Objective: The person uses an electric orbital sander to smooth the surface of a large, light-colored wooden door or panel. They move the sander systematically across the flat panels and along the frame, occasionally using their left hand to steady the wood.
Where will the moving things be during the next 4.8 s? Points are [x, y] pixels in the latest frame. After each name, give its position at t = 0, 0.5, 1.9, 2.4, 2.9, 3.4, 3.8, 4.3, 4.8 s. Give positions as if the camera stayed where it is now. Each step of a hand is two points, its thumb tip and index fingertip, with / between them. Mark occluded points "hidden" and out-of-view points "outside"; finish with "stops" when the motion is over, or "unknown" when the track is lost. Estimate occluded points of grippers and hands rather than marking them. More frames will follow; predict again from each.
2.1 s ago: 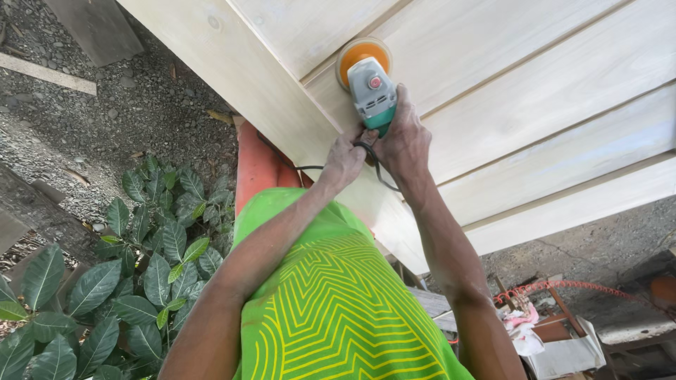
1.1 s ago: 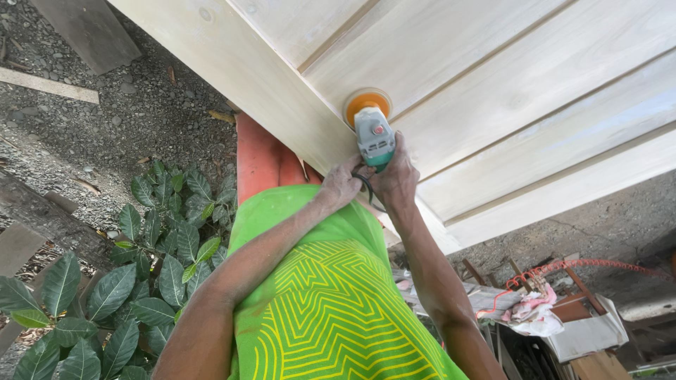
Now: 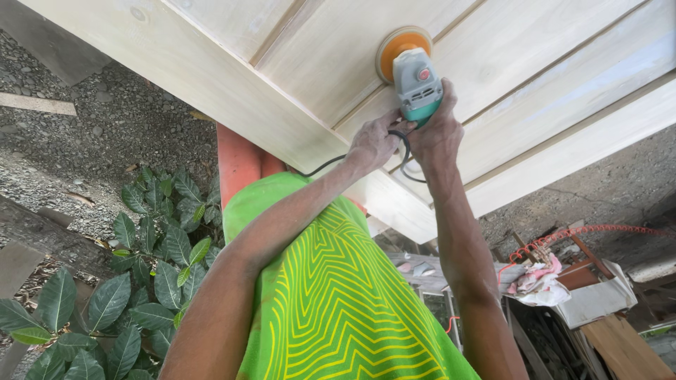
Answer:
teal and grey corded sander with orange disc: [416, 84] [365, 113] [414, 74] [371, 97] [328, 107] [343, 84] [395, 80] outside outside
left hand: [407, 129]/[406, 119] [374, 150]/[370, 146] [408, 117]/[406, 111] [370, 138]/[371, 125] [343, 144]/[344, 143] [356, 127]/[356, 125] [373, 150]/[374, 134] [415, 113]/[434, 85] [435, 102]/[452, 72]
right hand: [404, 117]/[444, 81] [369, 147]/[398, 102] [404, 110]/[448, 70] [367, 131]/[401, 88] [343, 145]/[355, 95] [354, 127]/[375, 75] [395, 117]/[428, 69] outside outside

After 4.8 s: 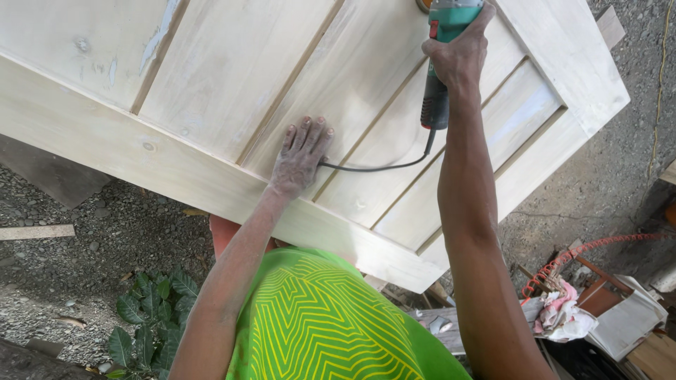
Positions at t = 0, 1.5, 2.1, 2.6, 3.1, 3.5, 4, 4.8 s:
teal and grey corded sander with orange disc: [449, 23] [275, 132] [219, 126] [149, 82] [242, 158] [231, 154] [228, 130] [223, 126]
left hand: [325, 156]/[329, 130] [282, 166]/[282, 161] [233, 161]/[233, 154] [164, 115]/[172, 109] [254, 193]/[252, 186] [244, 184]/[247, 178] [229, 173]/[235, 169] [236, 158]/[240, 156]
right hand: [431, 47]/[481, 6] [277, 163]/[294, 126] [216, 160]/[238, 121] [159, 110]/[169, 64] [233, 190]/[260, 156] [237, 182]/[250, 145] [234, 158]/[247, 119] [225, 152]/[240, 120]

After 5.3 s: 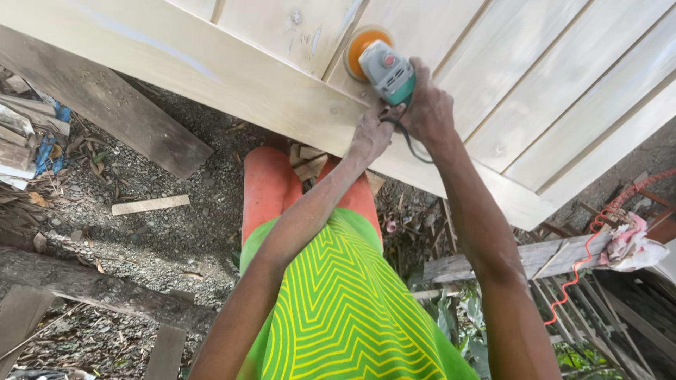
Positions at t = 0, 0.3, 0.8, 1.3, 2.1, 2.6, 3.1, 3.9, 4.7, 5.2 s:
teal and grey corded sander with orange disc: [386, 72] [387, 96] [392, 90] [417, 59] outside [434, 22] outside outside outside outside
left hand: [405, 104]/[393, 111] [403, 126]/[398, 125] [410, 121]/[410, 117] [431, 93]/[432, 92] [461, 109]/[464, 109] [467, 115]/[444, 99] outside outside outside outside
right hand: [388, 105]/[415, 59] [397, 126]/[415, 83] [405, 123]/[424, 78] [440, 88]/[455, 34] [475, 22]/outside [436, 61]/[468, 10] outside outside outside outside

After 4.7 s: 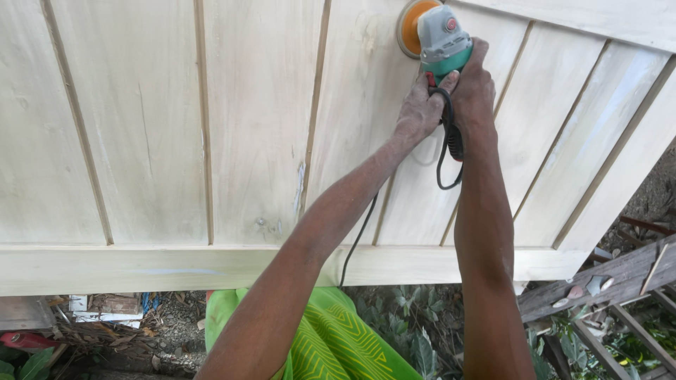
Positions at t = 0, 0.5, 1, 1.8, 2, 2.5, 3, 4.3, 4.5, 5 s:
teal and grey corded sander with orange disc: [443, 44] [396, 112] [415, 77] [412, 133] [400, 181] [382, 255] [371, 283] [390, 275] [367, 276] [380, 246]
left hand: [456, 72]/[439, 71] [417, 138]/[408, 133] [436, 106]/[427, 107] [433, 159]/[421, 146] [418, 208]/[410, 198] [397, 278]/[389, 267] [383, 306]/[377, 296] [400, 300]/[393, 292] [382, 301]/[378, 297] [398, 270]/[394, 263]
right hand: [445, 68]/[470, 41] [409, 136]/[425, 101] [428, 102]/[445, 66] [416, 149]/[435, 120] [405, 196]/[422, 171] [385, 271]/[402, 249] [375, 300]/[389, 280] [391, 289]/[408, 273] [376, 295]/[386, 273] [392, 266]/[399, 241]

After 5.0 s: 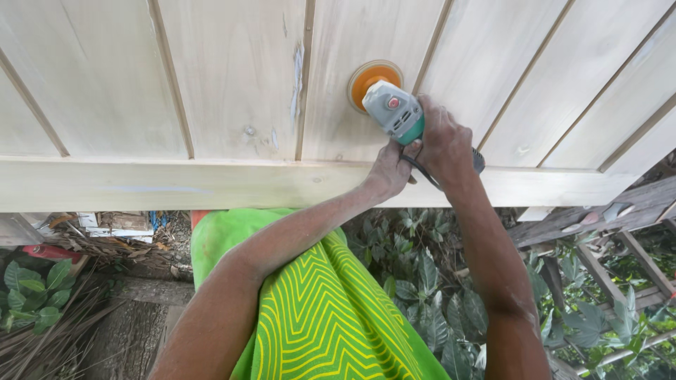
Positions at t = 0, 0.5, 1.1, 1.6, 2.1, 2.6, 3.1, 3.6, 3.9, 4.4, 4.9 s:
teal and grey corded sander with orange disc: [394, 111] outside outside [372, 138] [361, 133] outside outside outside outside [351, 101] [322, 174]
left hand: [417, 142]/[411, 140] outside outside [392, 169]/[386, 169] [379, 165]/[375, 163] outside outside outside outside [372, 139]/[378, 131] [338, 203]/[335, 185]
right hand: [410, 138]/[423, 97] outside outside [383, 163]/[398, 127] [374, 164]/[387, 121] outside outside outside outside [367, 146]/[389, 96] [333, 203]/[346, 172]

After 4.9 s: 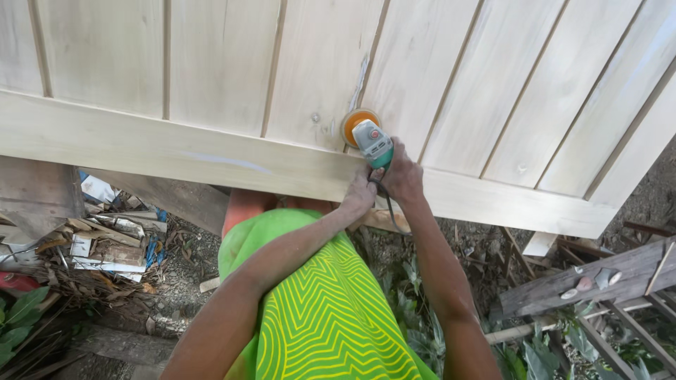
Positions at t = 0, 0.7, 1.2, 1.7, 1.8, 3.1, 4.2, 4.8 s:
teal and grey corded sander with orange disc: [372, 140] [402, 149] [336, 126] [260, 109] [268, 108] [254, 79] [337, 7] outside
left hand: [381, 169]/[376, 160] [406, 176]/[398, 181] [344, 156]/[342, 153] [275, 135]/[278, 132] [286, 136]/[288, 132] [278, 111]/[284, 117] [355, 37]/[361, 44] outside
right hand: [379, 162]/[395, 133] [400, 171]/[421, 148] [337, 148]/[353, 118] [275, 133]/[280, 96] [286, 134]/[290, 95] [272, 104]/[269, 60] [353, 32]/outside outside

